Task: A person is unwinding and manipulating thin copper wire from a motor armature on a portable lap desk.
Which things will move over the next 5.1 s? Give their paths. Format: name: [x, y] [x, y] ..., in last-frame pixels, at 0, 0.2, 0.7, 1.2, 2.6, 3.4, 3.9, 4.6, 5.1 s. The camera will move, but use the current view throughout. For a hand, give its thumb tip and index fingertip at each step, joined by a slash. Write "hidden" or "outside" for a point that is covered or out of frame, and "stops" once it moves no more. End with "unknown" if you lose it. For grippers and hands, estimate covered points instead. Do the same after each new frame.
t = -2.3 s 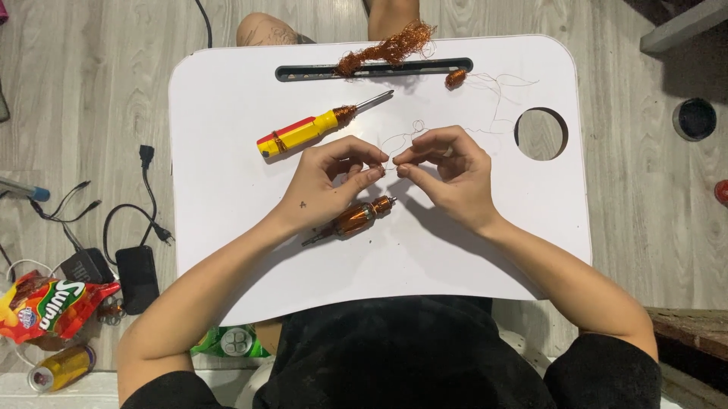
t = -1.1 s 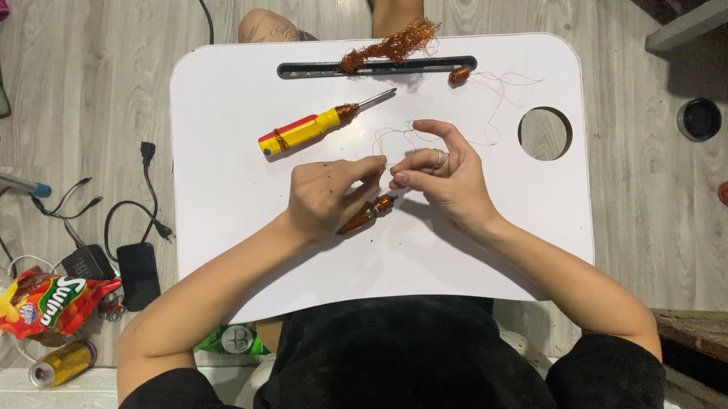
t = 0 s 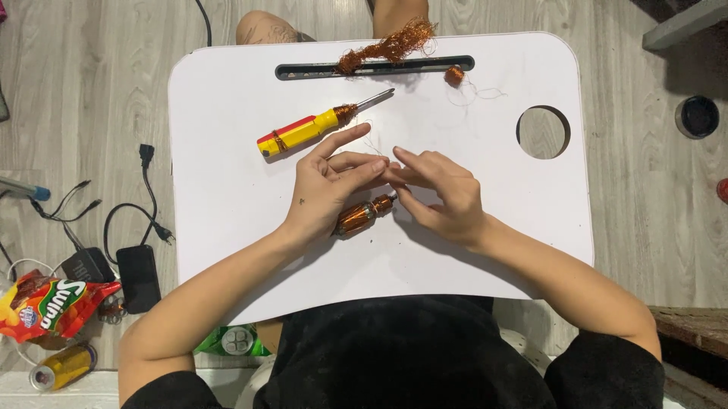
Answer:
left hand: [380, 166]/[368, 125] [375, 159]/[365, 127] [364, 150]/[365, 121] [372, 156]/[378, 130] [375, 162]/[378, 151] [378, 165]/[380, 161] [376, 160]/[371, 159] [367, 160]/[374, 143] [376, 169]/[373, 144]
right hand: [393, 180]/[391, 147] [392, 178]/[382, 162] [396, 174]/[392, 154] [416, 160]/[408, 136] [410, 160]/[411, 142] [403, 170]/[408, 150] [402, 172]/[414, 159] [406, 164]/[426, 154] [403, 168]/[422, 162]

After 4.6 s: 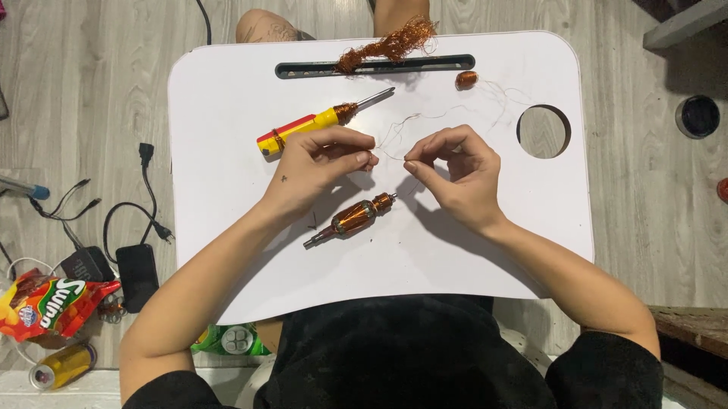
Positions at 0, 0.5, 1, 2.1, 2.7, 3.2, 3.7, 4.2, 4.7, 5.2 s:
thin copper wire strand: [391, 156] [390, 158] [385, 170] [386, 162] [391, 139] [384, 132] [386, 157] [373, 162] [365, 152] [390, 141]
left hand: [366, 159]/[373, 141] [375, 168]/[372, 142] [376, 164]/[369, 137] [371, 168]/[366, 109] [314, 118]/[356, 100] [317, 110]/[335, 112] [347, 151]/[349, 151] [347, 143]/[348, 135] [320, 108]/[314, 92] [252, 56]/[257, 50]
right hand: [405, 162]/[425, 152] [402, 167]/[422, 161] [395, 185]/[413, 184] [397, 178]/[408, 172] [421, 150]/[423, 137] [426, 152]/[427, 139] [424, 156]/[425, 142] [399, 166]/[397, 158] [400, 168]/[398, 168] [435, 157]/[434, 169]

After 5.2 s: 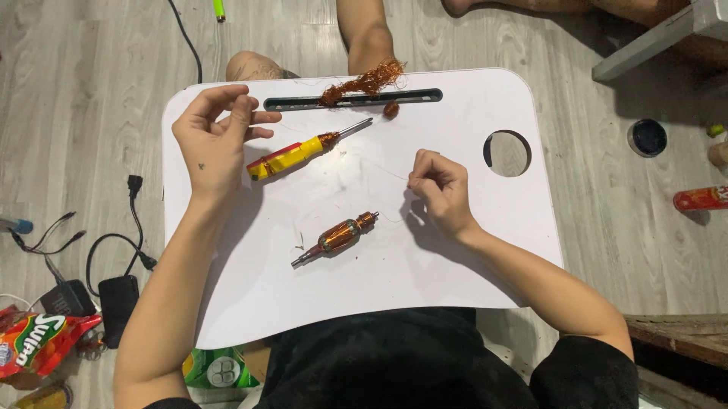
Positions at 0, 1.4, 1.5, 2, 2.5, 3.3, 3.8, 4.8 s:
thin copper wire strand: [370, 166] [368, 186] [362, 188] [371, 186] [366, 179] [371, 176] [370, 175] [367, 184]
left hand: [244, 94]/[248, 88] [344, 183]/[346, 175] [345, 184]/[349, 175] [352, 197]/[359, 188] [343, 181]/[347, 168] [345, 182]/[350, 175] [348, 187]/[349, 173] [357, 186]/[365, 176]
right hand: [412, 179]/[411, 190] [388, 184]/[385, 174] [378, 193]/[376, 182] [389, 172]/[385, 175] [389, 174]/[389, 175] [400, 167]/[394, 168] [403, 166]/[388, 165] [376, 193]/[371, 194]

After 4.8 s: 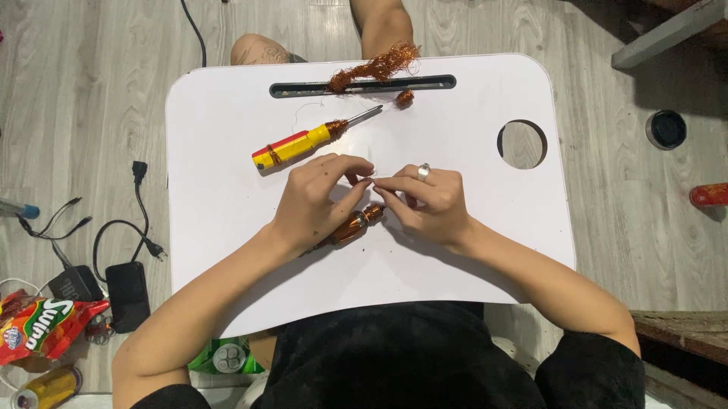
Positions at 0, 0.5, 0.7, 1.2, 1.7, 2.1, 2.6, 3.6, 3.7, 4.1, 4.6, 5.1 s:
thin copper wire strand: [373, 176] [378, 161] [381, 158] [379, 164] [378, 178] [386, 181] [384, 172] [388, 157] [385, 159] [374, 171] [364, 169] [372, 176]
left hand: [363, 178]/[371, 167] [371, 176]/[375, 159] [373, 174]/[377, 161] [366, 164]/[371, 158] [369, 181]/[380, 186] [376, 199]/[378, 197] [380, 207]/[383, 149] [363, 173]/[368, 157] [363, 171]/[366, 157] [349, 160]/[358, 139] [349, 153]/[351, 144] [364, 180]/[374, 164]
right hand: [382, 185]/[377, 186] [383, 181]/[375, 177] [382, 179]/[375, 177] [380, 187]/[373, 188] [389, 169]/[383, 168] [395, 163]/[391, 161] [398, 158]/[394, 157] [415, 152]/[412, 151] [408, 159]/[406, 157] [381, 192]/[379, 195] [378, 197]/[375, 202] [384, 175]/[379, 177]

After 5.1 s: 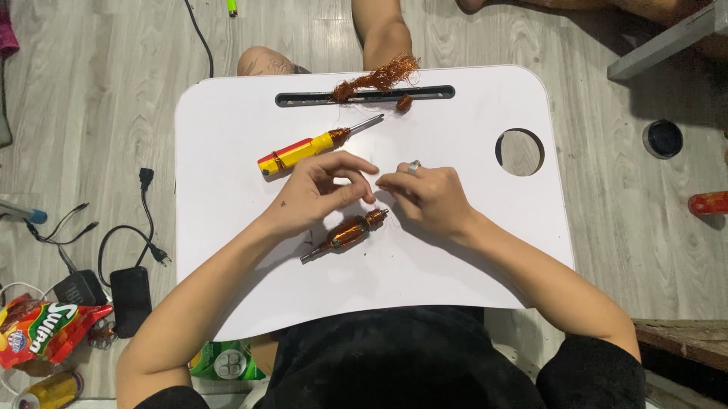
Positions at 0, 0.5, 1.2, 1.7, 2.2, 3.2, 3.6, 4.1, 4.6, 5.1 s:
thin copper wire strand: [374, 182] [383, 163] [375, 184] [374, 177] [380, 161] [382, 186] [383, 184] [382, 187] [383, 188] [379, 203]
left hand: [367, 185]/[376, 170] [371, 185]/[370, 140] [342, 162]/[347, 154] [338, 157]/[353, 138] [361, 174]/[367, 152] [374, 193]/[371, 189] [372, 191]/[369, 186] [368, 189]/[370, 182] [373, 194]/[377, 192] [369, 206]/[370, 206]
right hand: [386, 181]/[381, 183] [422, 148]/[417, 148] [410, 187]/[410, 189] [404, 178]/[401, 184] [391, 189]/[398, 149] [398, 173]/[389, 178] [406, 169]/[402, 171] [401, 182]/[400, 186] [397, 183]/[397, 189] [397, 201]/[391, 202]

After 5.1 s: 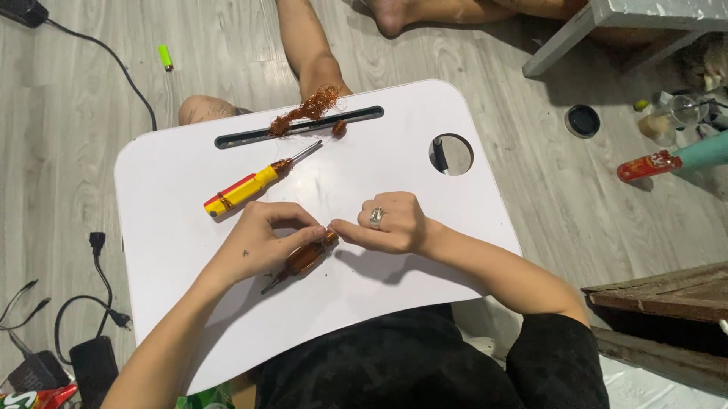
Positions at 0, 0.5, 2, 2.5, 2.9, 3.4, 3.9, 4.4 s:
thin copper wire strand: [326, 228] [326, 242] [315, 201] [335, 219] [331, 211] [326, 212] [336, 215] [337, 212]
left hand: [319, 233]/[321, 232] [325, 252]/[322, 252] [296, 196]/[306, 204] [337, 243]/[332, 246] [325, 218]/[317, 204] [311, 209]/[314, 197] [309, 218]/[328, 216] [321, 228]/[331, 219]
right hand: [340, 224]/[336, 225] [339, 236]/[338, 248] [336, 213]/[325, 209] [337, 200]/[335, 195] [346, 202]/[343, 202] [340, 215]/[339, 221] [347, 196]/[346, 201] [344, 201]/[341, 205]

